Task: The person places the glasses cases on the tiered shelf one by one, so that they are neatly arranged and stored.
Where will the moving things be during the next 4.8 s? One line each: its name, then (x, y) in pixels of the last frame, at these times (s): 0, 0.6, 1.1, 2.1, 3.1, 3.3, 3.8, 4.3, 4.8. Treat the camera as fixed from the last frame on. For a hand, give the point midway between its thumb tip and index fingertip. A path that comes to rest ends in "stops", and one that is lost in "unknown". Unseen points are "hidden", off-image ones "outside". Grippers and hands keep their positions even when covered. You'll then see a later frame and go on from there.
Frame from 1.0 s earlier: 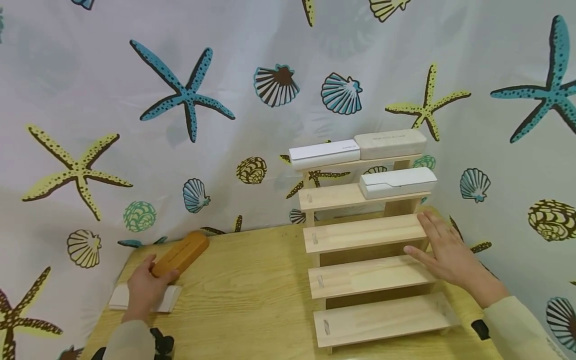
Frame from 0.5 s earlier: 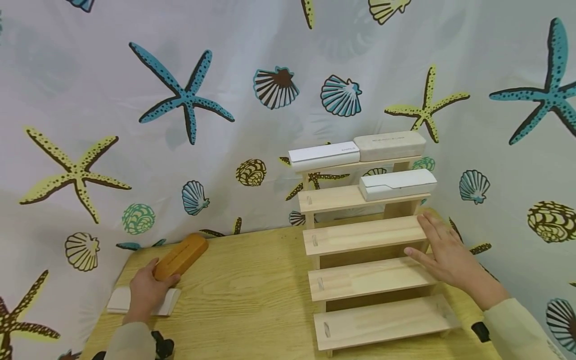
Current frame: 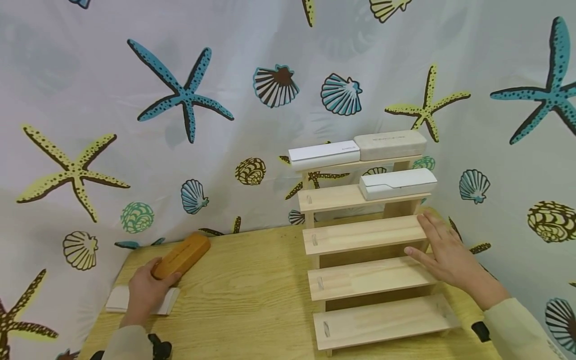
orange-brown glasses case: (183, 257) (188, 254) (195, 239) (228, 221) (272, 202) (279, 201) (295, 200) (307, 199) (317, 195)
left hand: (169, 256) (172, 253) (175, 240) (201, 222) (240, 206) (247, 203) (261, 202) (273, 200) (283, 196)

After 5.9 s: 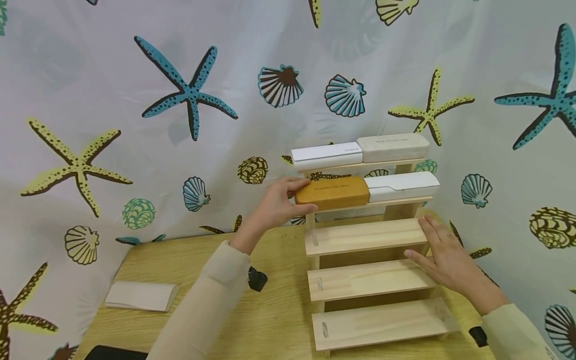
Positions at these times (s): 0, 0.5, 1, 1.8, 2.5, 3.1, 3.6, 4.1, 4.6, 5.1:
left hand: (296, 193) (298, 192) (299, 191) (291, 191) (229, 213) (172, 229) (141, 251) (128, 260) (125, 266) (134, 271)

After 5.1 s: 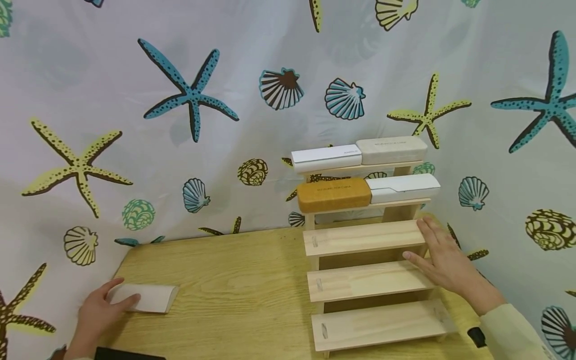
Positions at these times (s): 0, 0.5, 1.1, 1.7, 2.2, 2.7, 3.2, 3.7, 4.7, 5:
cream white folding glasses case: (142, 298) (148, 300) (155, 302) (158, 302) (156, 300) (155, 291) (175, 270) (222, 253) (299, 243) (323, 241)
left hand: (132, 272) (139, 285) (141, 291) (145, 296) (143, 293) (141, 284) (160, 267) (201, 255) (268, 243) (288, 241)
right hand: (385, 230) (384, 230) (385, 230) (385, 230) (387, 230) (399, 238) (389, 256) stops

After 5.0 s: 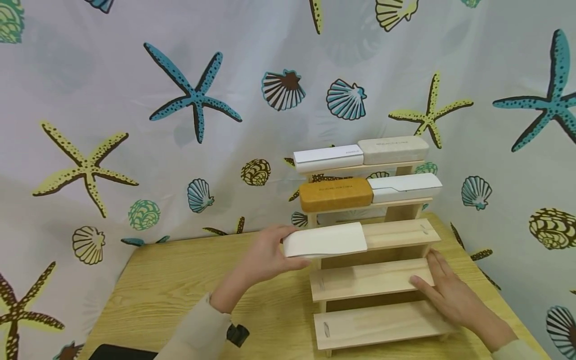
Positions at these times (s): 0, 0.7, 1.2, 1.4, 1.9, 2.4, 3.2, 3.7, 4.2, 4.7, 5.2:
cream white folding glasses case: (325, 240) (389, 236) (415, 230) (419, 226) (423, 227) (423, 227) stops
left hand: (291, 241) (345, 234) (368, 229) (371, 225) (375, 225) (375, 226) (372, 222) (360, 225) (321, 236) (286, 249) (236, 260)

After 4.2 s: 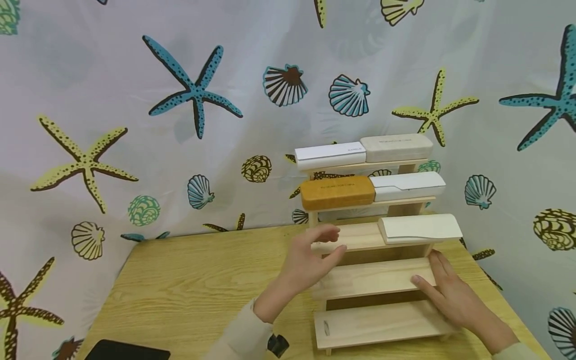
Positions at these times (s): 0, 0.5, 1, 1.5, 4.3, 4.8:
left hand: (322, 235) (287, 247) (236, 258) (186, 274) unknown

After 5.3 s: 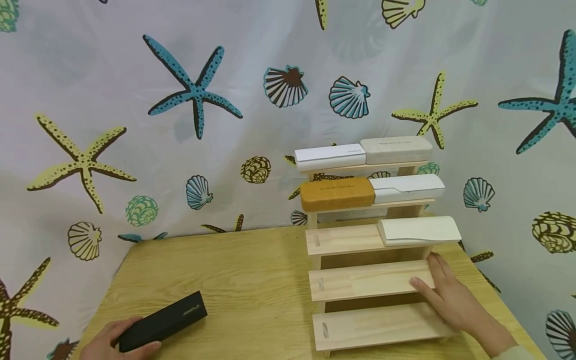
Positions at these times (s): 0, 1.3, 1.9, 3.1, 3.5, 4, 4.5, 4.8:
black glasses case: (163, 322) (246, 264) (275, 247) (322, 237) (334, 237) (343, 232) (346, 235) (346, 236)
left hand: (148, 313) (225, 258) (250, 243) (290, 231) (301, 231) (310, 226) stops

